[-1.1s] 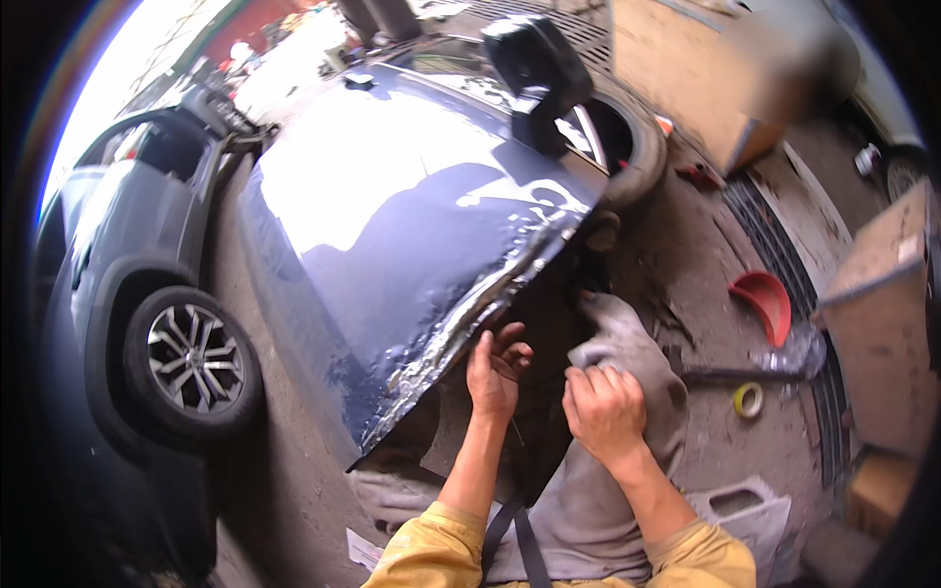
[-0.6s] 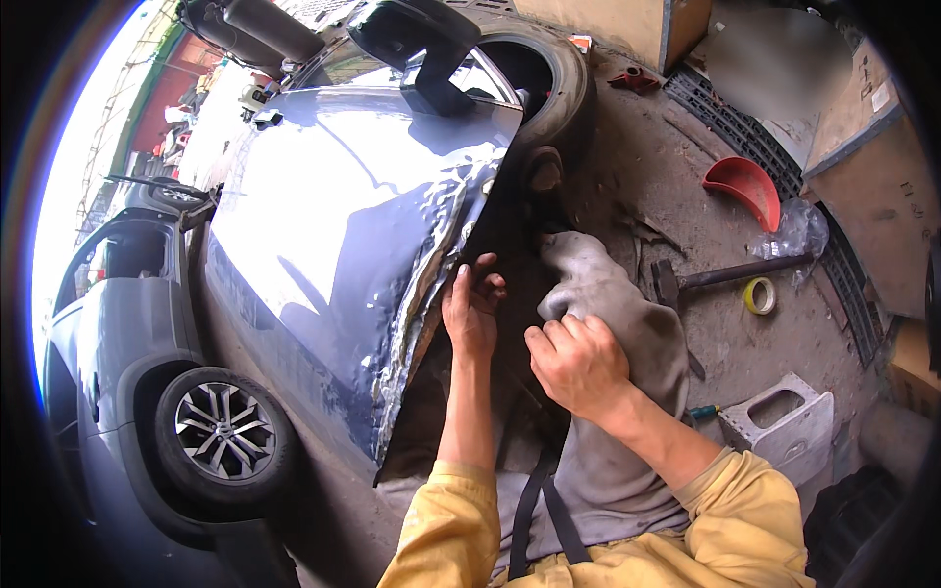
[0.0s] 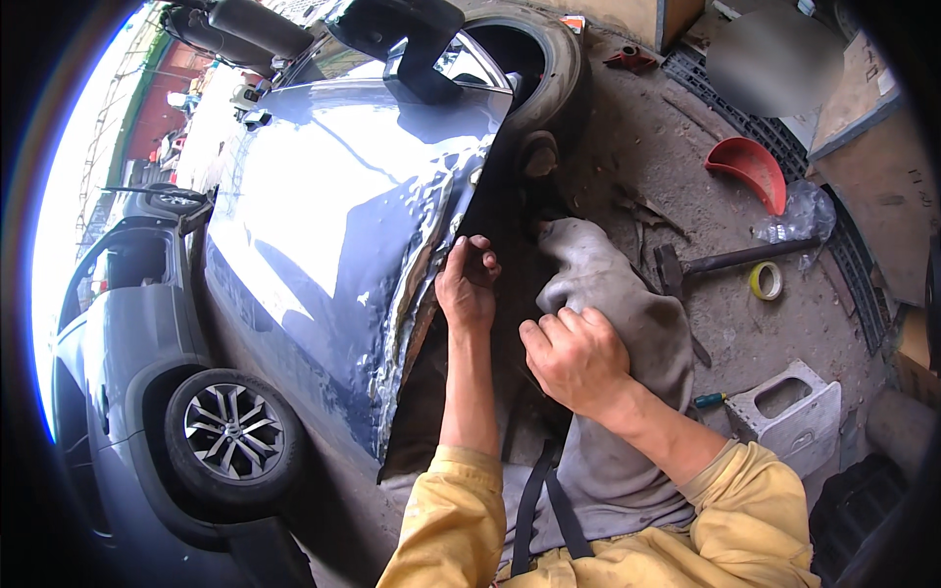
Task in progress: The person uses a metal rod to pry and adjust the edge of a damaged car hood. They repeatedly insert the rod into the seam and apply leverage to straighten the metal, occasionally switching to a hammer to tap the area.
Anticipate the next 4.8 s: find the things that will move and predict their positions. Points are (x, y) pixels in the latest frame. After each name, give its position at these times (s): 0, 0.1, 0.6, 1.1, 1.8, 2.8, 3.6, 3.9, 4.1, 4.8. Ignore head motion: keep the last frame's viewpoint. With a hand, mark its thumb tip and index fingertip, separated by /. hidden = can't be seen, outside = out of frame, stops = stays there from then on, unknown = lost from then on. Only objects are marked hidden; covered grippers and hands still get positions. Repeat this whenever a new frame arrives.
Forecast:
left hand: (456, 241)/(473, 242) (456, 241)/(472, 243) (445, 236)/(456, 222) (441, 227)/(449, 226) (443, 225)/(448, 227) (436, 237)/(446, 234) (444, 254)/(455, 250) (437, 263)/(448, 264) (434, 269)/(446, 270) (426, 271)/(450, 279)

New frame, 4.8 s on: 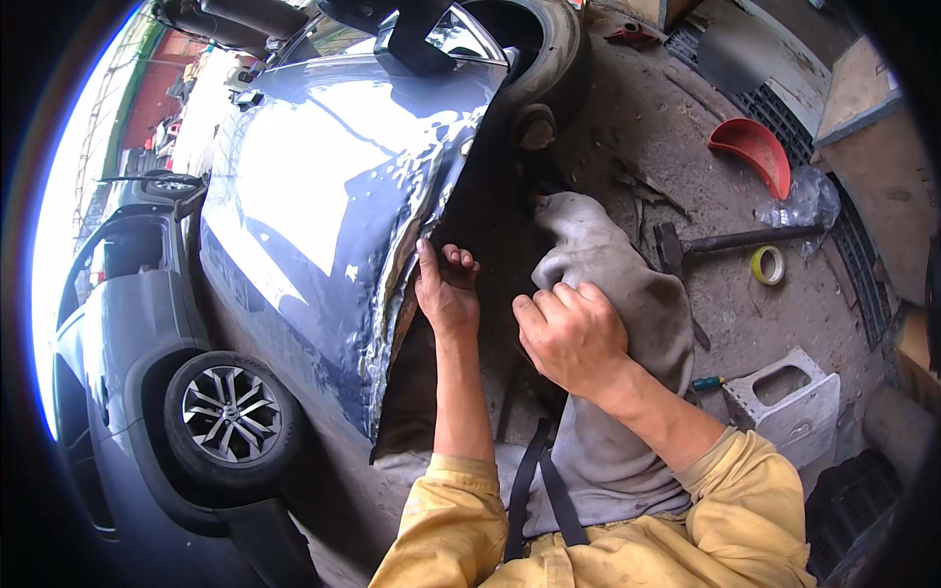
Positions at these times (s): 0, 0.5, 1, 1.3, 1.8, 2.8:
left hand: (417, 245)/(442, 253) (421, 241)/(449, 253) (409, 368)/(432, 347) (386, 410)/(395, 402) (396, 387)/(411, 374) (380, 346)/(347, 322)
right hand: (532, 321)/(532, 308) (533, 316)/(532, 302) (532, 309)/(529, 299) (524, 310)/(522, 297) (556, 432)/(560, 418) (548, 385)/(559, 375)

